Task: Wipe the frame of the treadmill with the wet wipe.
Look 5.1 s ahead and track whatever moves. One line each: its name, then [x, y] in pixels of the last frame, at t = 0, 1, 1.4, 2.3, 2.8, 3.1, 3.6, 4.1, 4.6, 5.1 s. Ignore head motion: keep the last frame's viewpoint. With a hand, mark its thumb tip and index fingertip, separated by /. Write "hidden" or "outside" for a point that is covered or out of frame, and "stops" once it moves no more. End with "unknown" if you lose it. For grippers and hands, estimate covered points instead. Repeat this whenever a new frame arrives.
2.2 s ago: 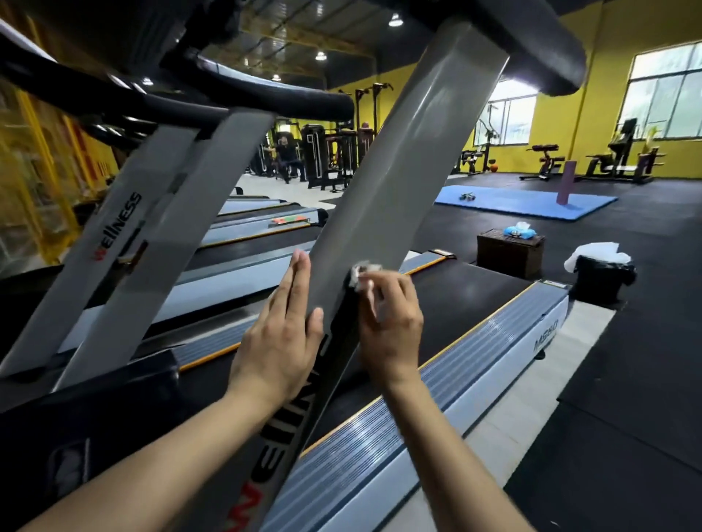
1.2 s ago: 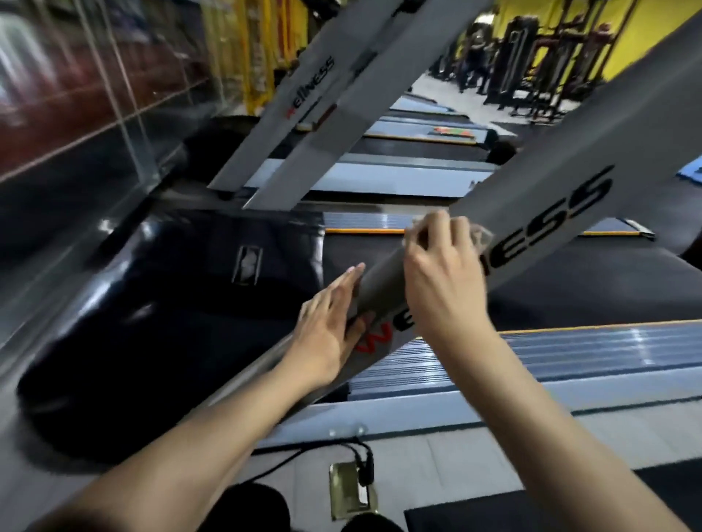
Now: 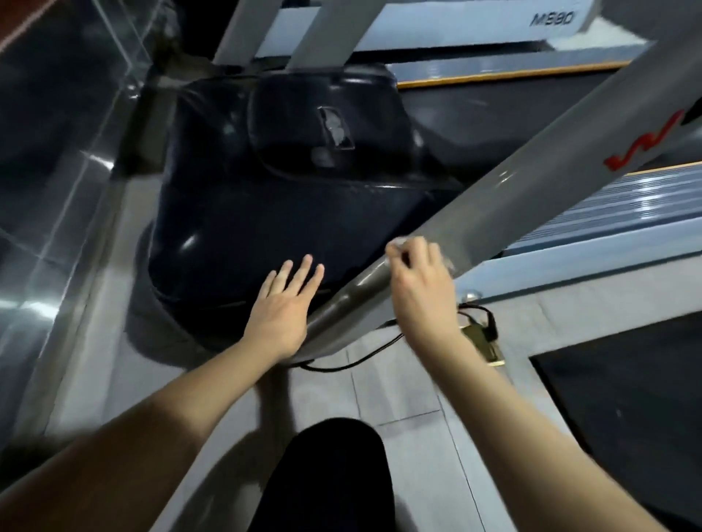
crumpled white wet wipe: [404, 243] [692, 106] [609, 175] outside outside outside outside outside outside outside
left hand: [294, 307]/[317, 259] [493, 207]/[486, 162] [491, 205]/[492, 164] [699, 60]/[661, 23] outside outside outside outside outside outside
right hand: [406, 272]/[401, 247] outside [612, 181]/[633, 170] outside outside outside outside outside outside outside

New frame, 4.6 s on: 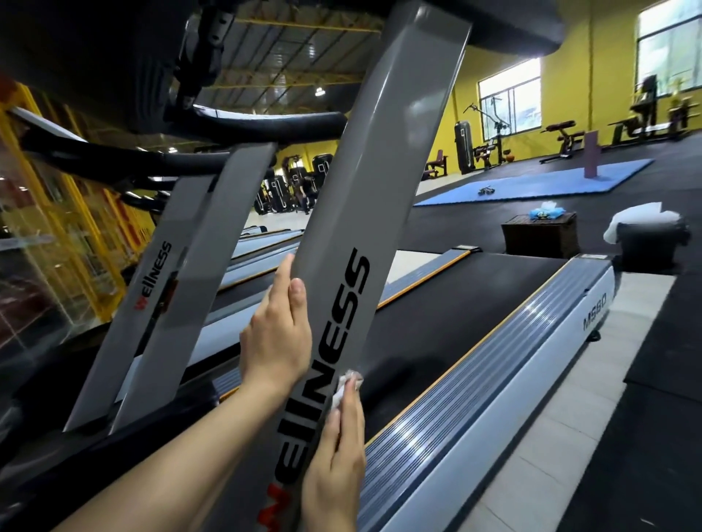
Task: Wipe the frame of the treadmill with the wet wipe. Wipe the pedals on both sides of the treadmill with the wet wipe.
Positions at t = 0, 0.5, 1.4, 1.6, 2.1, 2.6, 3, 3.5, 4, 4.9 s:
crumpled white wet wipe: [346, 384] [406, 194] [437, 39] [457, 47] [421, 181] [528, 89] [568, 57] [596, 58] [522, 63] [545, 269]
left hand: [297, 281]/[292, 253] [300, 279]/[295, 247] [385, 83]/[360, 69] [385, 90]/[359, 81] [383, 93]/[354, 87] [405, 83]/[398, 64] [495, 74]/[476, 76] [579, 65]/[531, 85] [556, 71]/[511, 98] [643, 285]/[610, 300]
right hand: [334, 408]/[350, 371] [401, 210]/[412, 182] [427, 54]/[445, 34] [451, 54]/[466, 47] [423, 180]/[408, 189] [539, 90]/[531, 86] [585, 61]/[569, 54] [612, 59]/[596, 56] [542, 64]/[522, 60] [548, 267]/[541, 274]

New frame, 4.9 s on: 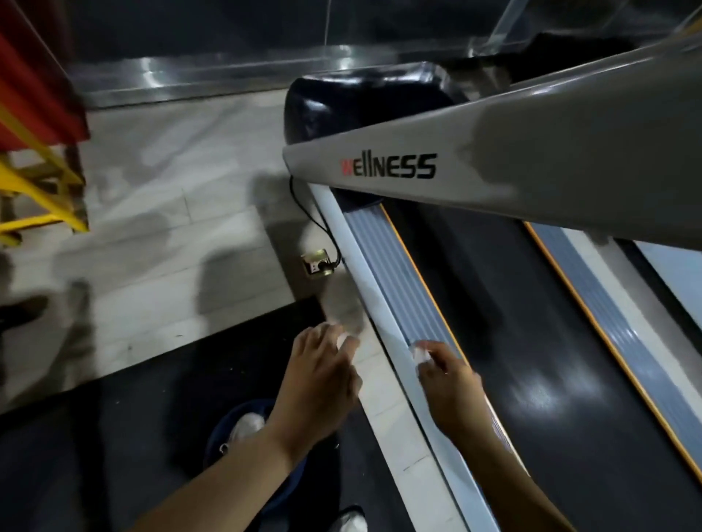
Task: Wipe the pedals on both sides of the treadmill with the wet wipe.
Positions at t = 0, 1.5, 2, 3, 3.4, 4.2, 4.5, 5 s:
crumpled white wet wipe: [421, 355] [370, 217] [368, 229] [411, 270] [426, 297] [464, 363] [407, 293] [422, 337]
left hand: [347, 373]/[352, 347] [351, 255]/[358, 233] [354, 266]/[366, 249] [372, 260]/[376, 244] [373, 262]/[377, 244] [384, 284]/[392, 271] [388, 288]/[398, 276] [390, 292]/[399, 279]
right hand: [423, 361]/[415, 346] [375, 222]/[369, 215] [372, 237]/[363, 229] [409, 278]/[404, 275] [417, 301]/[414, 299] [457, 371]/[458, 366] [402, 297]/[406, 291] [417, 342]/[416, 341]

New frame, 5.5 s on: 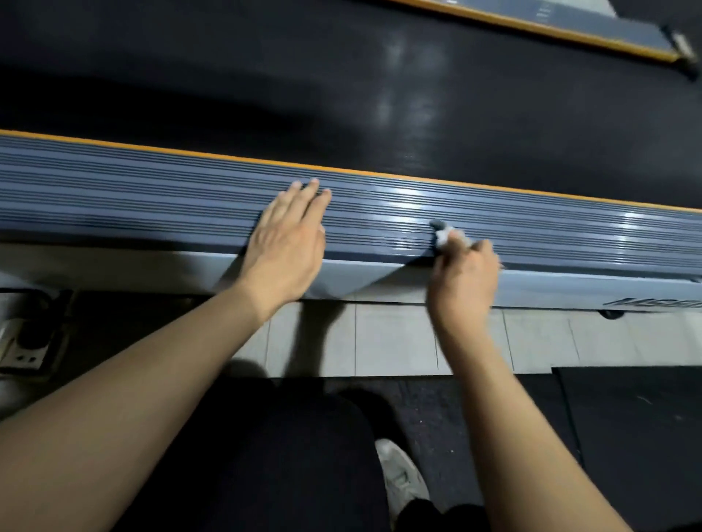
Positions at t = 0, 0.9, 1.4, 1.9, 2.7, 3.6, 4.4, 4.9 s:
crumpled white wet wipe: [448, 238] [396, 179] [559, 199] [473, 214] [605, 236] [670, 209] [665, 249] outside
left hand: [317, 224]/[322, 189] [325, 218]/[314, 184] [329, 218]/[318, 184] [358, 227]/[351, 193] [516, 260]/[511, 230] [558, 243]/[538, 216] [637, 272]/[623, 246] [676, 279]/[662, 253]
right hand: [451, 253]/[449, 238] [396, 199]/[392, 191] [571, 215]/[552, 199] [489, 237]/[480, 223] [613, 252]/[606, 238] [677, 223]/[657, 209] [678, 269]/[665, 252] outside

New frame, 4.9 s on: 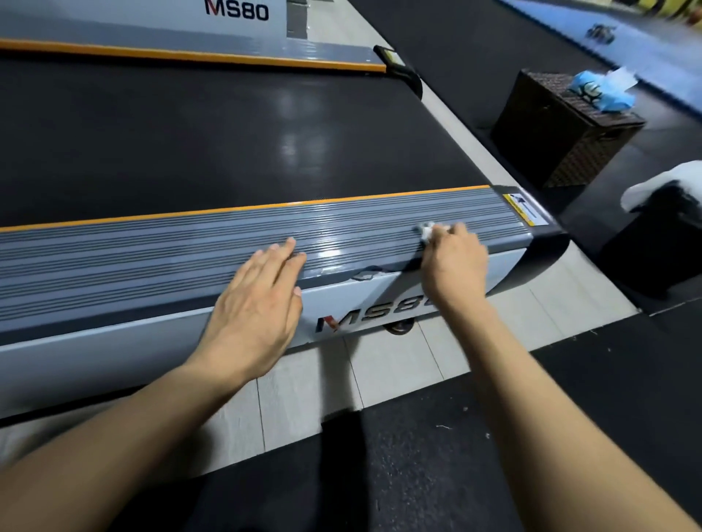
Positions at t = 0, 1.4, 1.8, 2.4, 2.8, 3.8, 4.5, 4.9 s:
crumpled white wet wipe: [431, 230] [457, 203] [513, 220] [555, 210] [485, 179] [557, 222] [661, 144] outside
left hand: [295, 287]/[297, 256] [443, 220]/[435, 208] [433, 217]/[430, 204] [443, 214]/[434, 202] [446, 214]/[434, 202] [455, 220]/[448, 209] [557, 169]/[532, 168] outside
right hand: [437, 243]/[434, 237] [466, 212]/[461, 200] [523, 231]/[517, 222] [562, 216]/[553, 227] [486, 192]/[477, 189] [556, 238]/[556, 216] [682, 152]/[665, 146] outside

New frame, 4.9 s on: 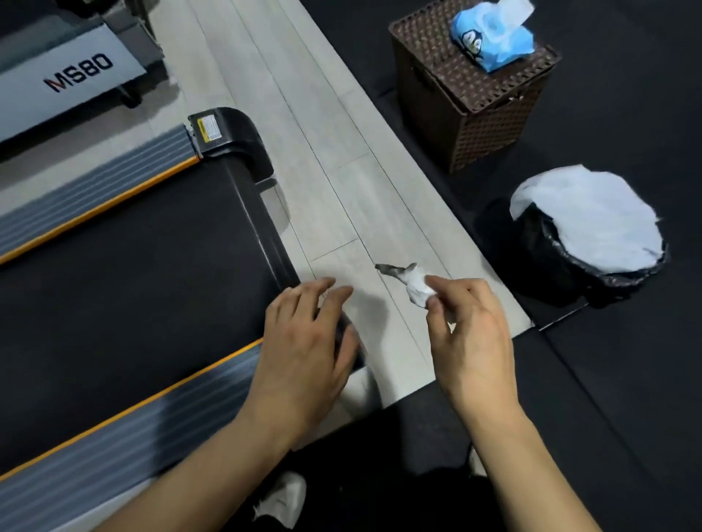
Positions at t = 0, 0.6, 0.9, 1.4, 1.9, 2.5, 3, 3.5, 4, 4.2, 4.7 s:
crumpled white wet wipe: [416, 284] outside hidden hidden hidden hidden outside outside outside outside outside
right hand: [433, 299]/[425, 278] outside unknown

